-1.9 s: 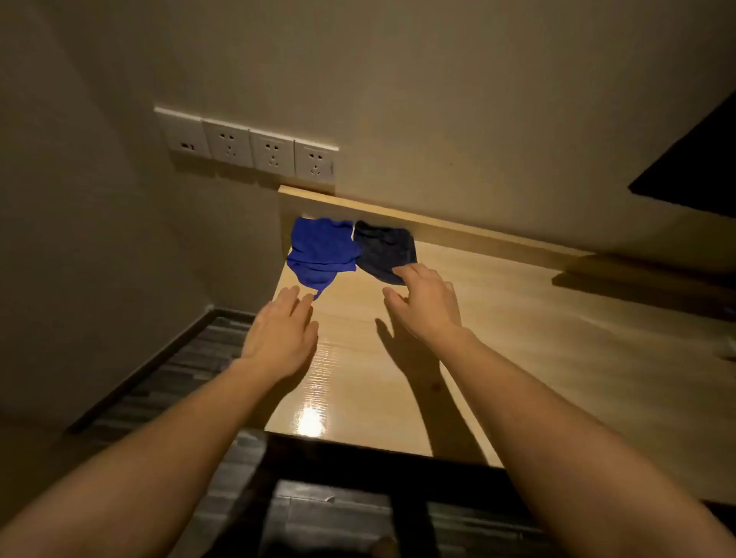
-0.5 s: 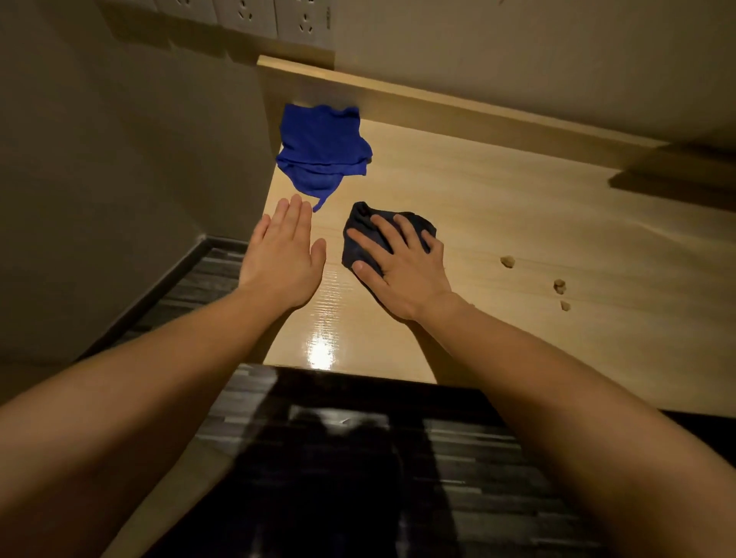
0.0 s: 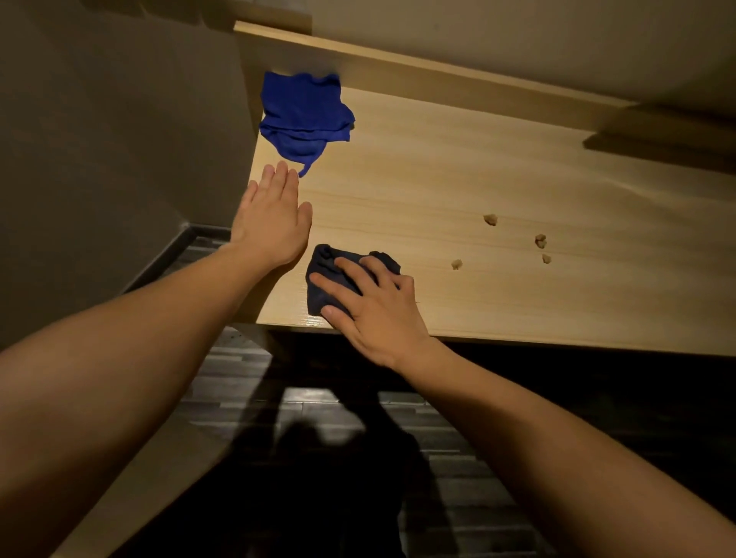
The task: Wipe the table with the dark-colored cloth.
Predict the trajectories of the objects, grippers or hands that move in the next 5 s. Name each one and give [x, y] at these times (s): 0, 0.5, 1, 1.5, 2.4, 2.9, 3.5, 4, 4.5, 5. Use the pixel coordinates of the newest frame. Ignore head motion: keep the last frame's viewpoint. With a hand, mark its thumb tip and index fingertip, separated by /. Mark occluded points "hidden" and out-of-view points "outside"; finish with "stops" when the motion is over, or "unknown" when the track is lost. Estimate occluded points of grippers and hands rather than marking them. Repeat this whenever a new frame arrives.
dark navy cloth: [348, 280] [386, 270] [431, 120] [433, 135] [427, 310] [506, 194] [479, 122] [481, 199] [490, 300] [542, 290]
left hand: [304, 200]/[288, 168] [376, 205]/[362, 171] [382, 208]/[360, 173] [383, 208]/[361, 173] [396, 220]/[387, 190] [439, 208]/[418, 178] [436, 212]/[416, 179] [441, 206]/[420, 176] [438, 210]/[420, 180] [487, 207]/[463, 176]
right hand: [328, 306]/[319, 272] [384, 269]/[377, 256] [424, 122]/[415, 110] [420, 152]/[405, 130] [413, 340]/[396, 304] [514, 194]/[494, 186] [472, 137]/[454, 122] [472, 220]/[450, 199] [477, 323]/[453, 296] [543, 274]/[520, 274]

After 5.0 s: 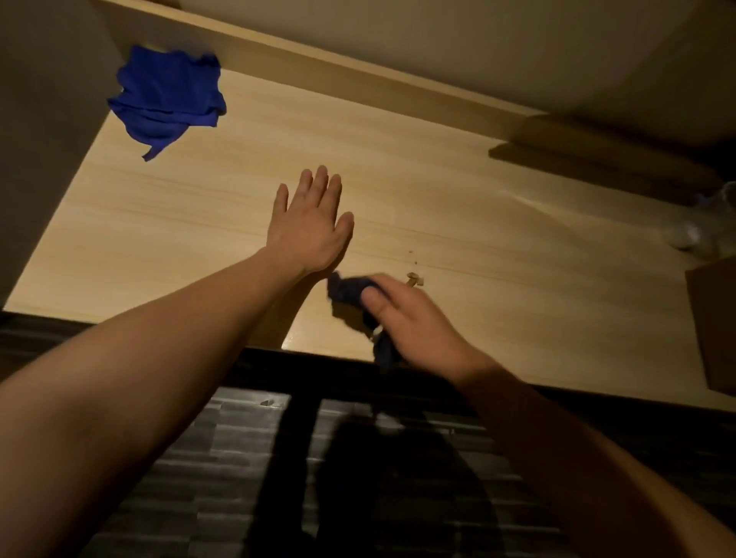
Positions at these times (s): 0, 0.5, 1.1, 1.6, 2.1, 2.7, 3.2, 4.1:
dark navy cloth: [363, 306] [416, 144] [412, 168] [402, 283] [387, 358] [477, 172] [468, 153] [444, 351]
left hand: [347, 210]/[333, 176] [348, 212]/[333, 175] [351, 212]/[334, 174] [351, 214]/[335, 178] [392, 230]/[384, 198] [418, 220]/[400, 185] [416, 222]/[400, 188] [433, 227]/[403, 188]
right hand: [365, 289]/[351, 287] [415, 132]/[405, 131] [407, 180]/[390, 162] [399, 298]/[379, 272] [399, 370]/[382, 355] [487, 163]/[474, 160] [467, 162]/[451, 144] [457, 374]/[439, 348]

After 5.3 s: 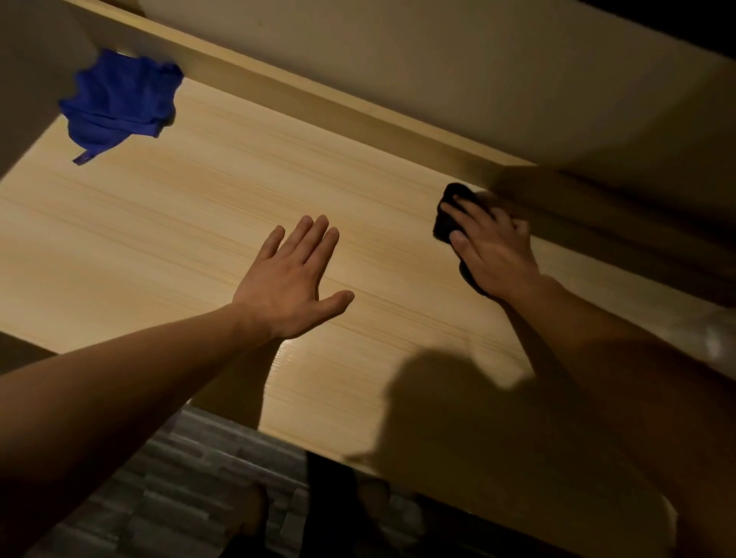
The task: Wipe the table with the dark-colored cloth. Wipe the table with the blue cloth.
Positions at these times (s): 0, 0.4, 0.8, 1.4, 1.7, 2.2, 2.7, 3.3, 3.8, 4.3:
dark navy cloth: [463, 227] [441, 323] [410, 401] [363, 374] [265, 203] [230, 121] [236, 128] stops
bright blue cloth: [121, 99] [121, 99] [121, 99] [121, 99] [121, 99] [121, 99] [125, 98] [78, 156] [23, 250] [27, 284]
left hand: [351, 287]/[332, 222] [351, 288]/[331, 223] [349, 291]/[331, 225] [309, 265]/[310, 226] [152, 229]/[145, 191] [55, 133]/[55, 93] [147, 108]/[163, 74] [96, 171]/[118, 130] [19, 270]/[54, 231] outside/[56, 243]
right hand: [456, 230]/[448, 205] [436, 339]/[426, 305] [397, 438]/[391, 394] [352, 381]/[347, 350] [240, 189]/[234, 180] [167, 139]/[186, 108] [146, 245]/[196, 212] [142, 245]/[194, 212] [154, 264]/[193, 235] [230, 303]/[248, 269]

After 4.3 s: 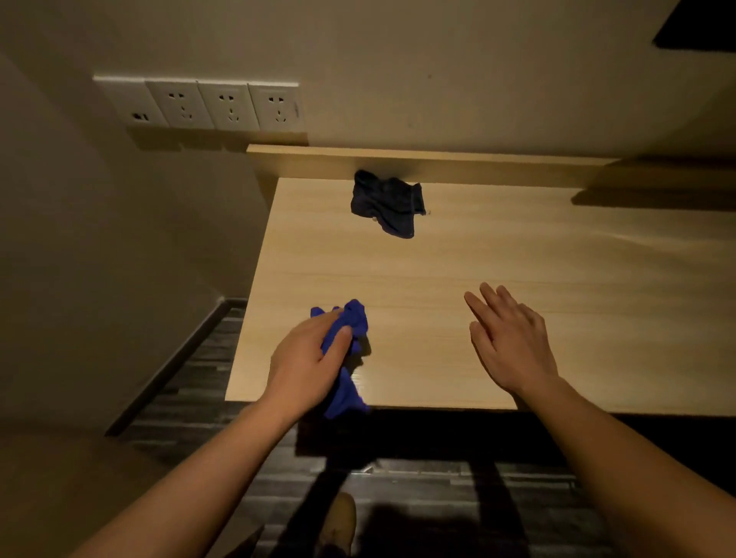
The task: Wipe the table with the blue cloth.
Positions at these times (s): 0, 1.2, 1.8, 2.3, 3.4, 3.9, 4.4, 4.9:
bright blue cloth: [344, 351] [378, 302] [443, 451] [418, 263] [466, 371] [484, 230] [477, 233] [499, 339]
left hand: [345, 326]/[347, 315] [402, 303]/[400, 273] [452, 428]/[451, 401] [437, 250]/[432, 238] [494, 392]/[480, 359] [499, 216]/[489, 205] [511, 231]/[492, 205] [530, 340]/[514, 302]
right hand: [478, 322]/[471, 294] [476, 323]/[470, 293] [527, 332]/[510, 314] [550, 330]/[542, 297] [551, 329]/[542, 295] [549, 333]/[539, 296] [547, 330]/[538, 298] [562, 326]/[556, 291]

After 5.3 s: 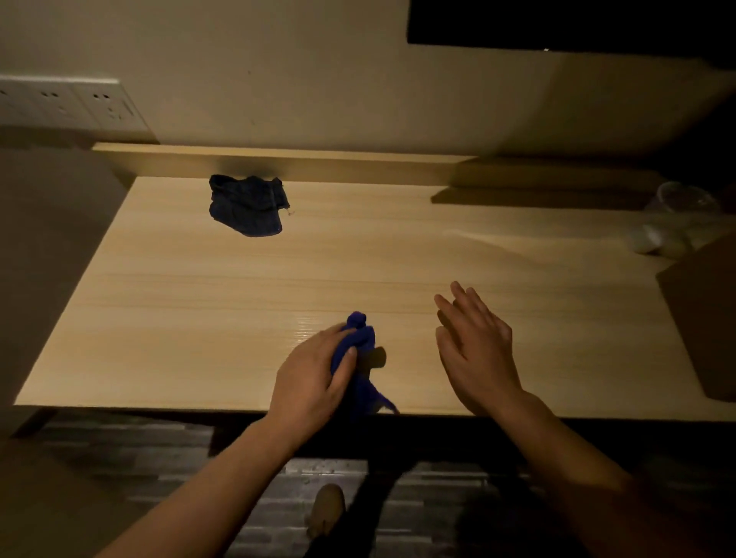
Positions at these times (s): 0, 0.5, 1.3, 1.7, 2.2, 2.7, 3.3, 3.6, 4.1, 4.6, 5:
bright blue cloth: [355, 361] [387, 213] [392, 251] [395, 339] [410, 414] [441, 207] [451, 264] [459, 330] [467, 411] [490, 217] [491, 220]
left hand: [353, 347]/[360, 328] [359, 237]/[346, 208] [329, 251]/[321, 223] [331, 251]/[327, 224] [400, 279]/[384, 247] stops
right hand: [441, 326]/[437, 294] [419, 253]/[417, 226] [351, 255]/[376, 219] [354, 344]/[369, 298] [395, 405]/[402, 387] [425, 199]/[428, 183] [435, 268]/[429, 245] [443, 338]/[436, 307] [468, 396]/[457, 378] [483, 197]/[483, 187] [470, 218]/[474, 200]

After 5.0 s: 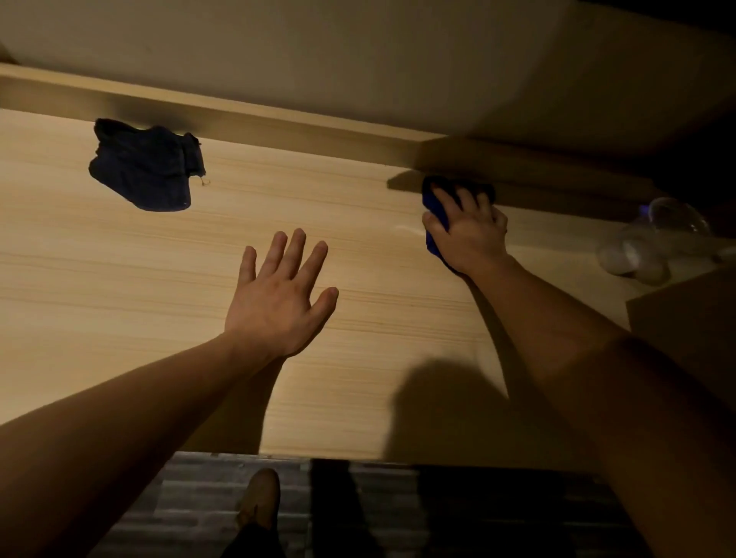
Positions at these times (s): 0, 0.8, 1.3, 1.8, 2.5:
bright blue cloth: [454, 219] [467, 367] [443, 428] [60, 429] outside
left hand: [333, 283]/[319, 236] [333, 285]/[320, 238] [321, 293]/[312, 248] [81, 422]/[167, 390] outside
right hand: [429, 214]/[439, 190] [446, 369]/[455, 327] [435, 437]/[437, 409] [22, 499]/[53, 352] outside

